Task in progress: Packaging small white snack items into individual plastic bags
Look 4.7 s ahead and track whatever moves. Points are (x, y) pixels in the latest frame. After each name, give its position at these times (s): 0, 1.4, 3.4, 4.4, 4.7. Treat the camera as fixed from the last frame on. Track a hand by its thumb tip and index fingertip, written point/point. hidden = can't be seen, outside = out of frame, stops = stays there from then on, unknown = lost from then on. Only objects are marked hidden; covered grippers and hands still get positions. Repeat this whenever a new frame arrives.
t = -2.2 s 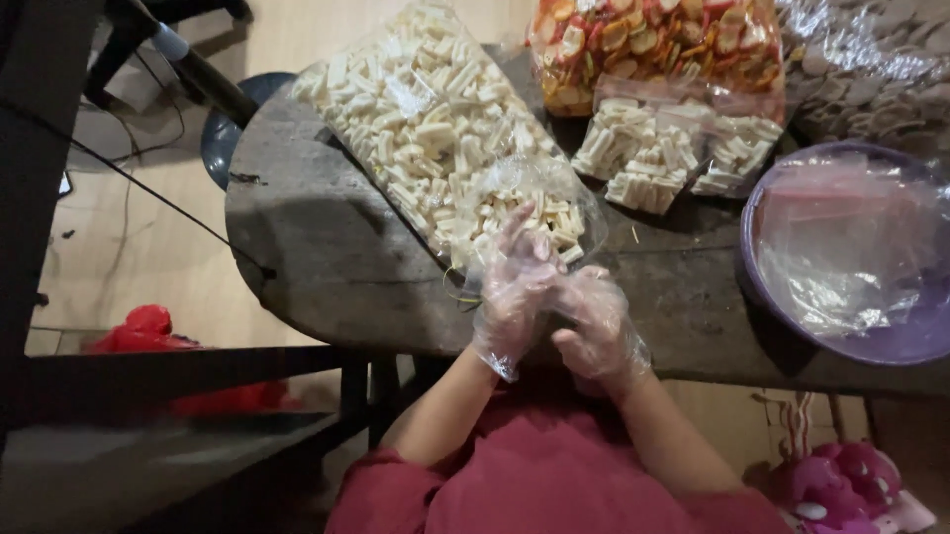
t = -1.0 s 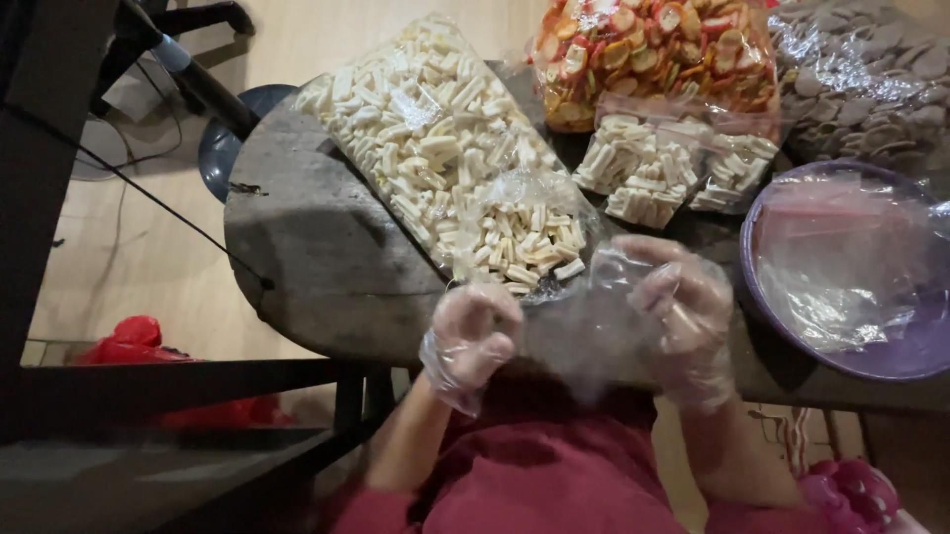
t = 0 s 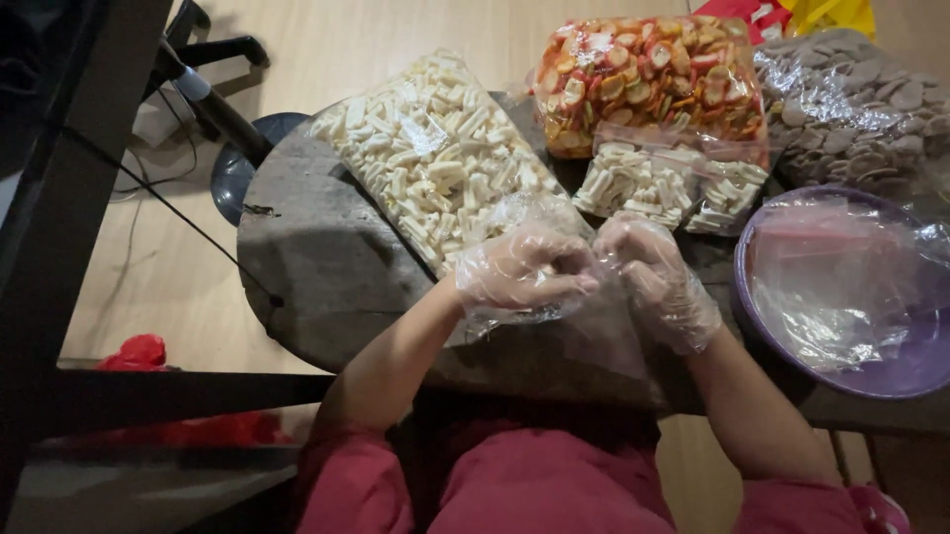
small clear zip bag: (606, 309) (627, 277) (616, 284) (632, 236) (645, 215)
left hand: (595, 288)/(589, 280) (543, 218)/(555, 198) (559, 259)/(598, 262) (577, 255)/(590, 225) (572, 256)/(568, 226)
right hand: (615, 261)/(608, 263) (614, 230)/(608, 224) (635, 248)/(653, 243) (662, 202)/(660, 212) (659, 184)/(669, 176)

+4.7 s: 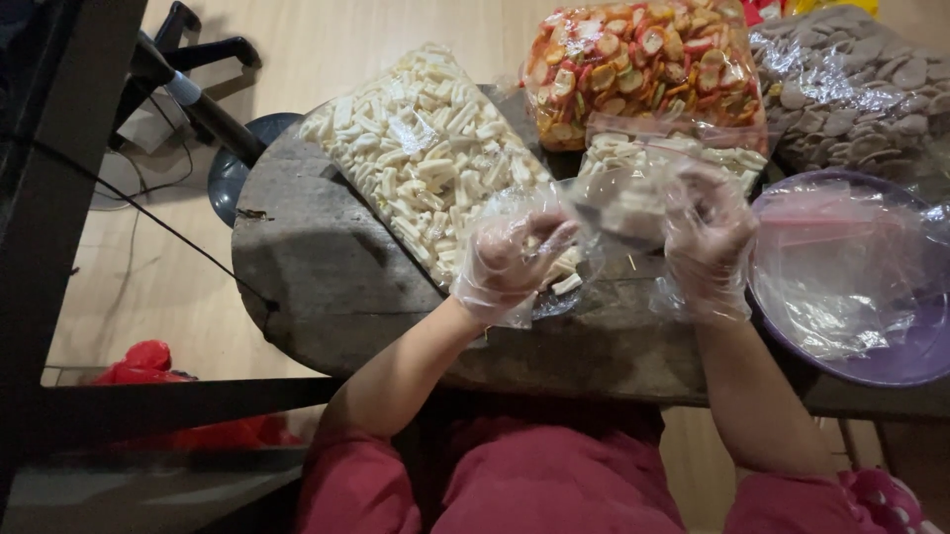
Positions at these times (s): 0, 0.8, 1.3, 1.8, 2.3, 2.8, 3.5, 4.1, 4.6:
small clear zip bag: (638, 208) (617, 250) (617, 259) (614, 257) (616, 256) (617, 259) (617, 255) (618, 253) (623, 264)
handful of white snack sticks: hidden hidden hidden hidden hidden hidden hidden (577, 215) (613, 244)
left hand: (566, 252)/(559, 222) (583, 264)/(588, 247) (594, 269)/(598, 245) (598, 259)/(598, 260) (597, 261)/(602, 256) (576, 237)/(574, 242) (558, 265)/(549, 267) (576, 224)/(572, 217) (601, 259)/(604, 252)
right hand: (651, 175)/(662, 167) (572, 235)/(602, 198) (574, 260)/(612, 208) (582, 264)/(614, 212) (578, 268)/(603, 202) (598, 242)/(623, 201) (592, 242)/(617, 212) (591, 236)/(615, 211) (580, 258)/(601, 225)

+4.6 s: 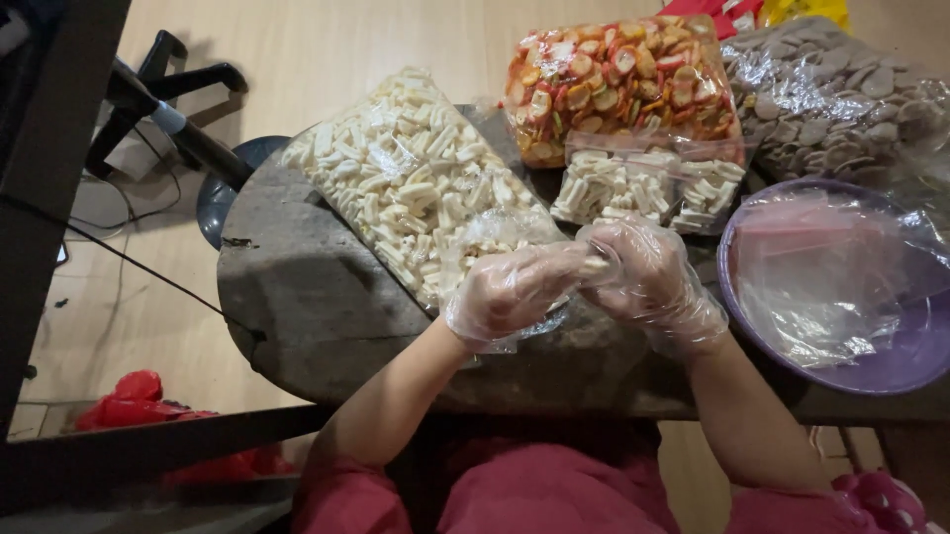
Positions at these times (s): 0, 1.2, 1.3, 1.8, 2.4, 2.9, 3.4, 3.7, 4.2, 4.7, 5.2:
small clear zip bag: (606, 285) (606, 262) (592, 274) (587, 282) (590, 278) (603, 267) (603, 275) (602, 277) (597, 279) stops
left hand: (583, 281)/(585, 274) (575, 305)/(564, 293) (573, 314)/(560, 300) (569, 319)/(555, 312) (571, 315)/(563, 303) (568, 251)/(573, 244) (572, 263)/(592, 262) (577, 277)/(598, 268) (563, 273)/(580, 262) (579, 288)/(594, 274) (588, 292)/(601, 275)
right hand: (563, 280)/(582, 246) (581, 253)/(604, 222) (570, 261)/(592, 233) (560, 277)/(570, 247) (564, 269)/(571, 242) (576, 251)/(597, 233) (571, 249)/(584, 252) (564, 260)/(572, 250) (568, 259)/(568, 250) (560, 270)/(569, 246) (562, 262)/(572, 237)

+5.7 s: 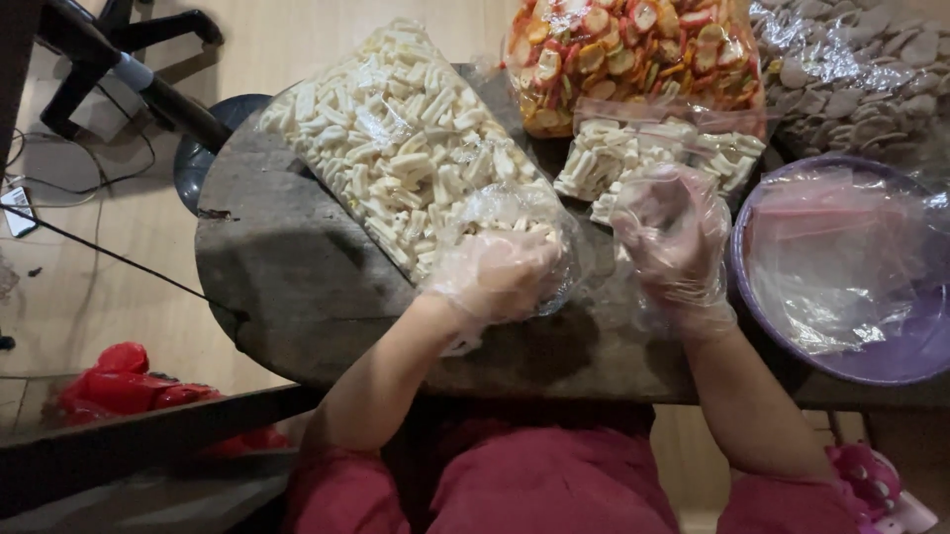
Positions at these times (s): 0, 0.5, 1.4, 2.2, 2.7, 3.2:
small clear zip bag: (650, 234) (621, 240) (603, 272) (595, 274) (598, 270) (657, 231)
left hand: (546, 262)/(553, 256) (536, 280)/(533, 287) (589, 259)/(589, 252) (589, 270)/(600, 254) (588, 277)/(581, 269) (539, 265)/(555, 245)
right hand: (609, 206)/(651, 178) (585, 221)/(610, 203) (564, 256)/(576, 219) (559, 263)/(561, 225) (552, 269)/(572, 215) (612, 211)/(648, 180)

